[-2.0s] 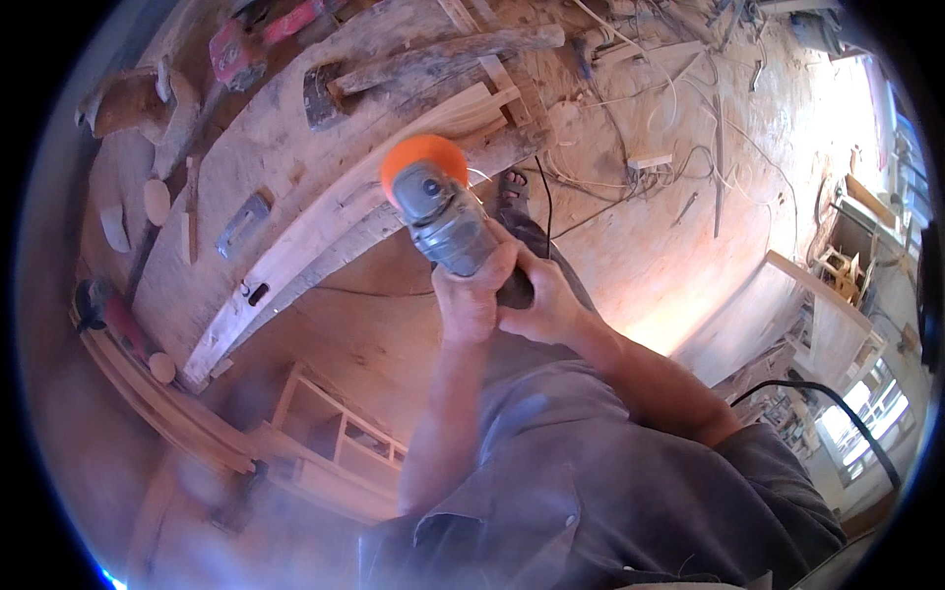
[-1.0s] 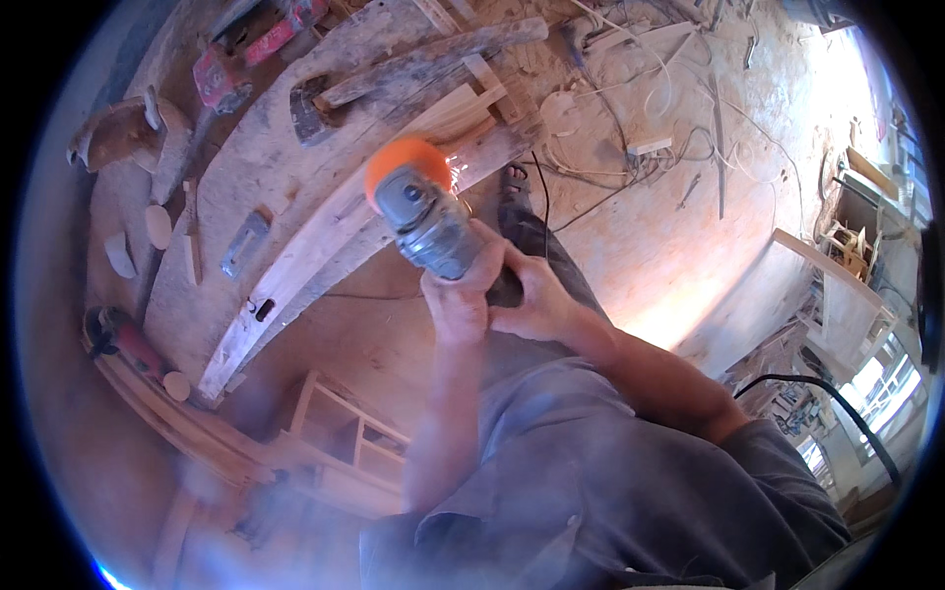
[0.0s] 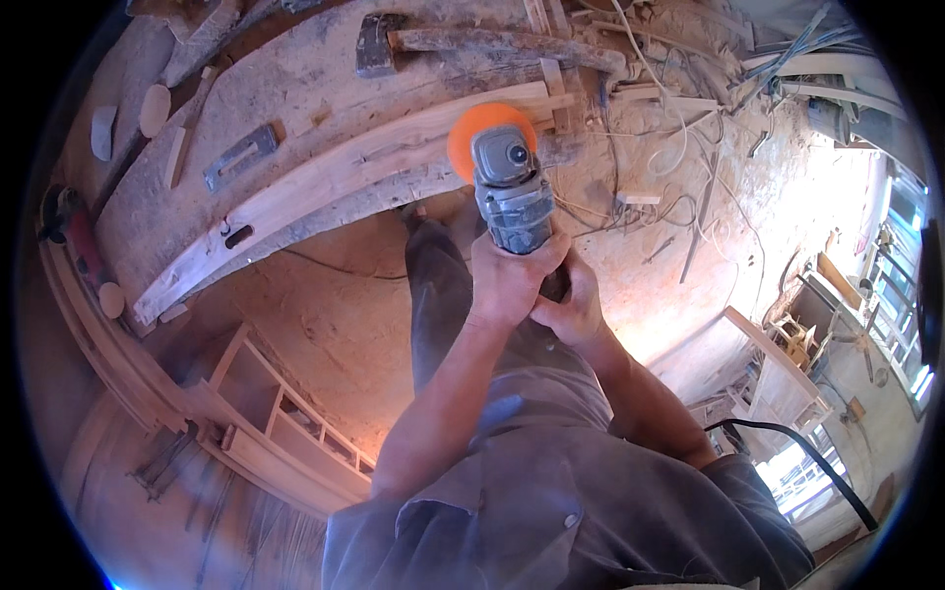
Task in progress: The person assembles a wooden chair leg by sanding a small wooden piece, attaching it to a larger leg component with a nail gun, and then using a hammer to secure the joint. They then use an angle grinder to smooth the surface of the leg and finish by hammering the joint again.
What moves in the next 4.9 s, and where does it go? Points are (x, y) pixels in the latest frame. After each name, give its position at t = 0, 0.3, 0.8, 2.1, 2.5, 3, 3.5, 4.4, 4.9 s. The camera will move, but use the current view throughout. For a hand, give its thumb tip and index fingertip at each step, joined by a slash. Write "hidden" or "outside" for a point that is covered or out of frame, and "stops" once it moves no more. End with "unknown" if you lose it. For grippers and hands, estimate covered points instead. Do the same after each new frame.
gray angle grinder with orange disc: (515, 206) (520, 210) (527, 201) (506, 214) (505, 216) (462, 223) (482, 223) (523, 208) (520, 199)
left hand: (564, 240)/(557, 228) (568, 242)/(558, 231) (572, 236)/(562, 225) (549, 249)/(540, 237) (548, 247)/(539, 238) (516, 247)/(510, 241) (534, 250)/(528, 238) (555, 243)/(545, 238) (553, 238)/(544, 231)
right hand: (523, 295)/(532, 225) (526, 300)/(534, 227) (529, 291)/(540, 229) (512, 306)/(535, 220) (510, 310)/(530, 225) (493, 310)/(513, 219) (496, 310)/(516, 228) (532, 296)/(537, 234) (517, 296)/(524, 236)

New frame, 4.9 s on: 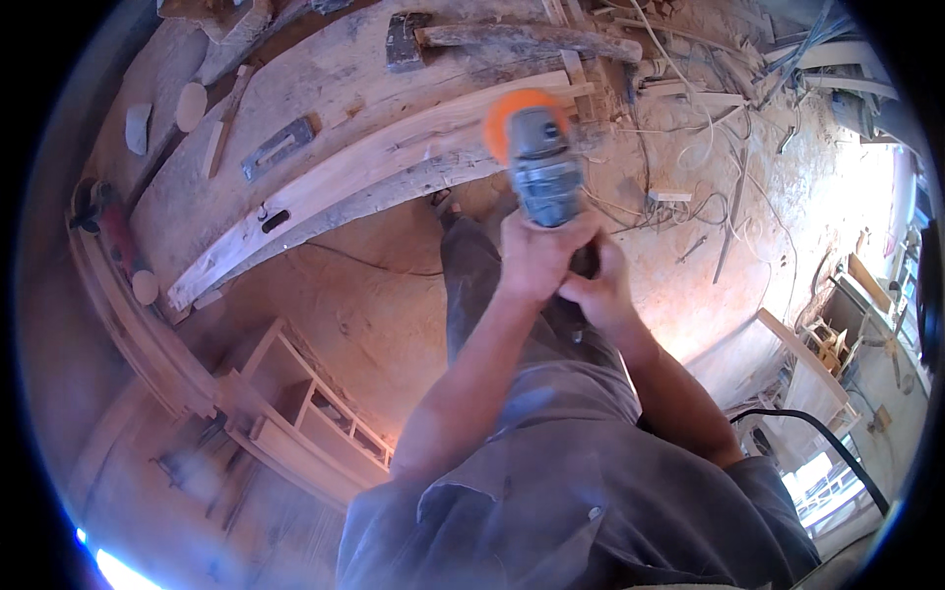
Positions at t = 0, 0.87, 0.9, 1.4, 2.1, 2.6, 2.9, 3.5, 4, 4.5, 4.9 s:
gray angle grinder with orange disc: (546, 184) (581, 213) (584, 221) (597, 249) (492, 209) (485, 192) (520, 185) (526, 184) (536, 181) (574, 173) (549, 183)
left hand: (580, 222)/(571, 215) (581, 269)/(564, 227) (546, 259)/(527, 212) (339, 199)/(343, 152) (317, 201)/(288, 162) (535, 222)/(529, 205) (566, 218)/(557, 200) (582, 214)/(573, 201) (589, 215)/(583, 199) (613, 210)/(607, 203) (598, 213)/(591, 206)
right hand: (545, 277)/(552, 221) (560, 289)/(581, 234) (561, 296)/(581, 241) (566, 312)/(583, 257) (492, 276)/(507, 221) (492, 263)/(514, 212) (513, 255)/(533, 198) (526, 258)/(540, 201) (532, 257)/(547, 198) (552, 252)/(566, 192) (538, 259)/(551, 199)

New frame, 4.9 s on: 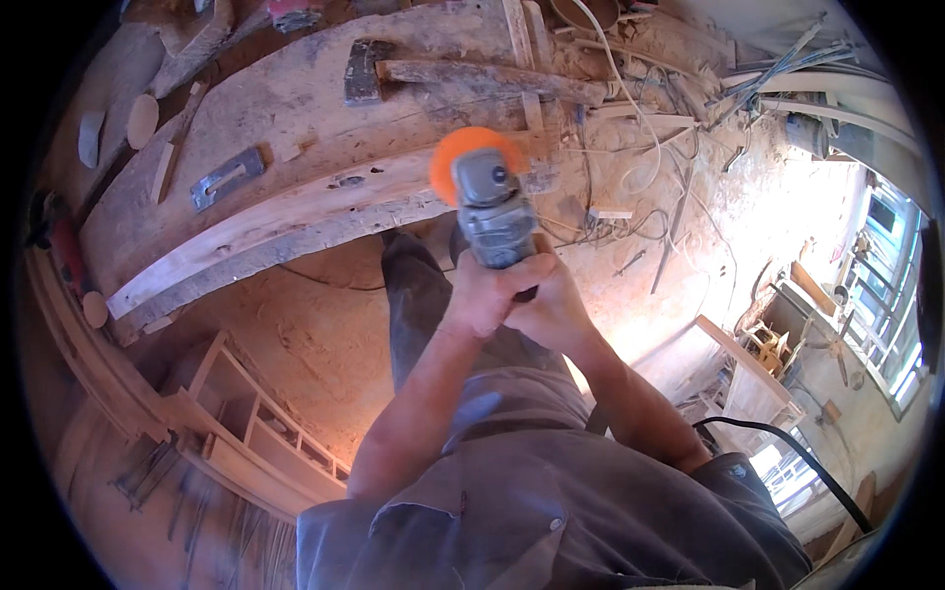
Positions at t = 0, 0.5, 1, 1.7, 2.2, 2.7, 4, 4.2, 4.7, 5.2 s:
gray angle grinder with orange disc: (498, 229) (464, 232) (463, 224) (490, 194) (477, 187) (431, 243) (493, 204) (550, 193) (493, 195) (618, 208)
left hand: (544, 261)/(537, 251) (526, 262)/(522, 249) (526, 255)/(523, 246) (543, 236)/(539, 224) (527, 230)/(527, 221) (493, 271)/(491, 258) (539, 216)/(549, 213) (595, 207)/(598, 213) (527, 199)/(545, 204) (600, 189)/(631, 214)
right hand: (484, 301)/(499, 243) (476, 300)/(490, 246) (480, 297)/(487, 243) (486, 275)/(491, 240) (478, 270)/(481, 244) (453, 311)/(463, 265) (517, 278)/(512, 236) (566, 261)/(558, 220) (520, 261)/(514, 209) (619, 266)/(607, 213)

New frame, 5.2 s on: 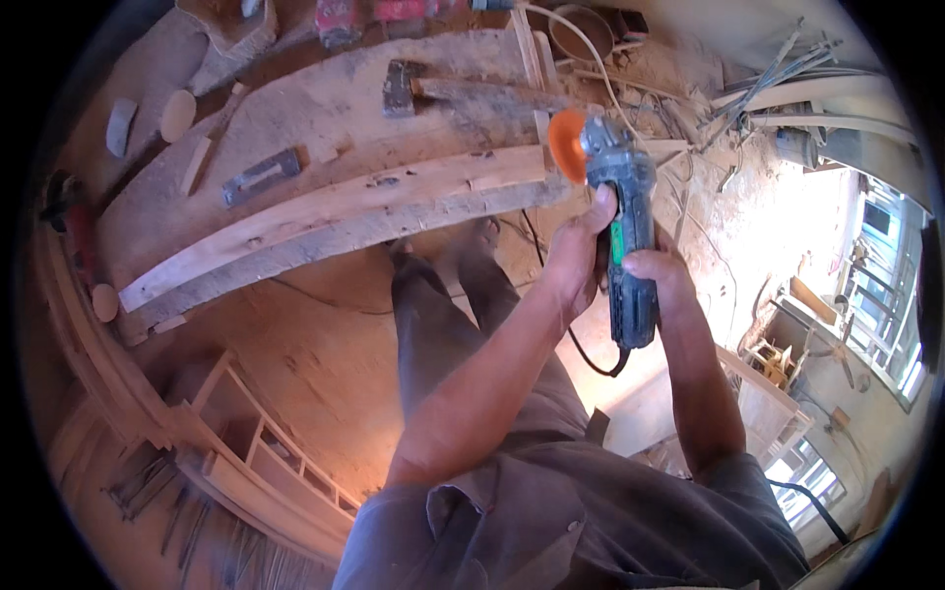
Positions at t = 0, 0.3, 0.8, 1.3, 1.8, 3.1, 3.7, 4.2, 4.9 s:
gray angle grinder with orange disc: (625, 199) (610, 177) (445, 88) (305, 104) (320, 98) (312, 68) stops
long wooden chair leg with mortise: (337, 199) (337, 199) (305, 217) (321, 249) (319, 246) (309, 246) (344, 218) (335, 154) (381, 170)
hatchet-style hammer with wooden handle: (467, 93) (467, 93) (467, 93) (467, 93) (467, 93) (451, 93) (592, 206) (552, 272) (558, 179)
left hand: (607, 190)/(635, 213) (586, 203)/(591, 207) (341, 230)/(322, 185) (355, 251)/(347, 230) (365, 245)/(358, 198) (370, 235)/(356, 208) (368, 225)/(351, 198) (367, 185)/(345, 152) (418, 181)/(399, 155)
right hand: (628, 255)/(614, 215) (625, 245)/(603, 197) (537, 145)/(484, 71) (382, 85)/(316, 99) (384, 64)/(343, 55) (480, 109)/(462, 83) (564, 203)/(575, 194) (531, 268)/(539, 263) (539, 192)/(552, 180)

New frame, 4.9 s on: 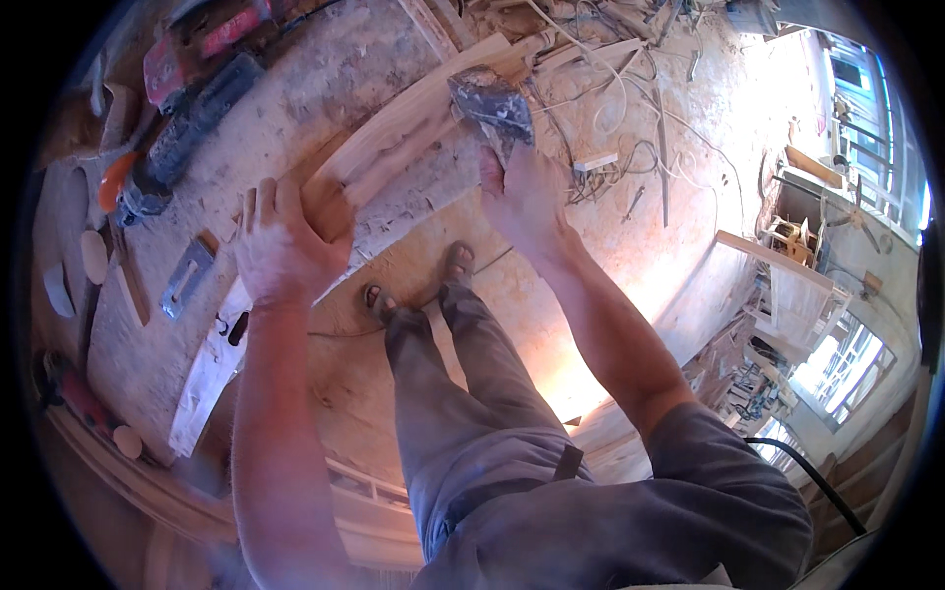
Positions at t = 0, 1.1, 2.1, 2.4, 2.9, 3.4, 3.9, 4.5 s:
hatchet-style hammer with wooden handle: (505, 136) (497, 129) (498, 132) (527, 136) (504, 131) (447, 216) (443, 228) (298, 98)
left hand: (339, 210)/(303, 193) (334, 212)/(303, 189) (335, 210)/(303, 191) (334, 213)/(302, 196) (337, 208)/(300, 192) (333, 217)/(298, 196) (329, 220)/(294, 202) (324, 242)/(289, 197)
right hand: (489, 160)/(500, 139) (490, 151)/(506, 126) (488, 156)/(499, 135) (496, 158)/(507, 130) (492, 155)/(497, 143) (420, 198)/(430, 201) (415, 218)/(425, 221) (277, 89)/(276, 94)

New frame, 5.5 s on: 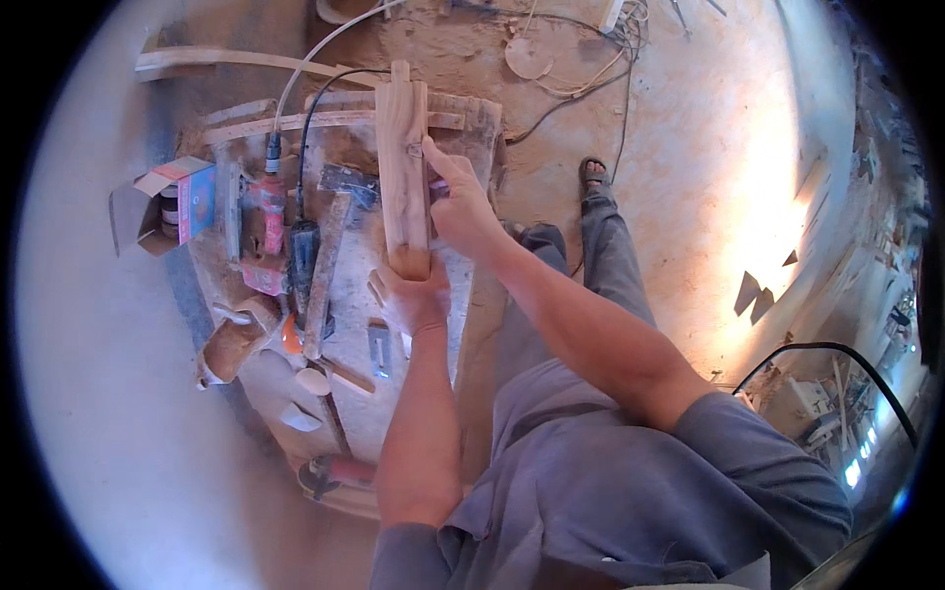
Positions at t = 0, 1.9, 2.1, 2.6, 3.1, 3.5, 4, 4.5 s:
long wooden chair leg with mortise: (409, 258) (418, 322) (416, 322) (418, 325) (415, 328) (419, 318) stops
left hand: (434, 252)/(397, 266) (435, 243)/(389, 250) (436, 240)/(392, 246) (437, 238)/(391, 246) (439, 242)/(389, 250) (442, 237)/(398, 249) (446, 242)/(396, 252) (447, 236)/(408, 248)
right hand: (444, 199)/(424, 143) (748, 256)/(738, 244) (758, 254)/(749, 240) (755, 265)/(745, 246) (721, 268)/(710, 252) (690, 246)/(677, 230) (577, 179)/(564, 164) (280, 204)/(271, 206)

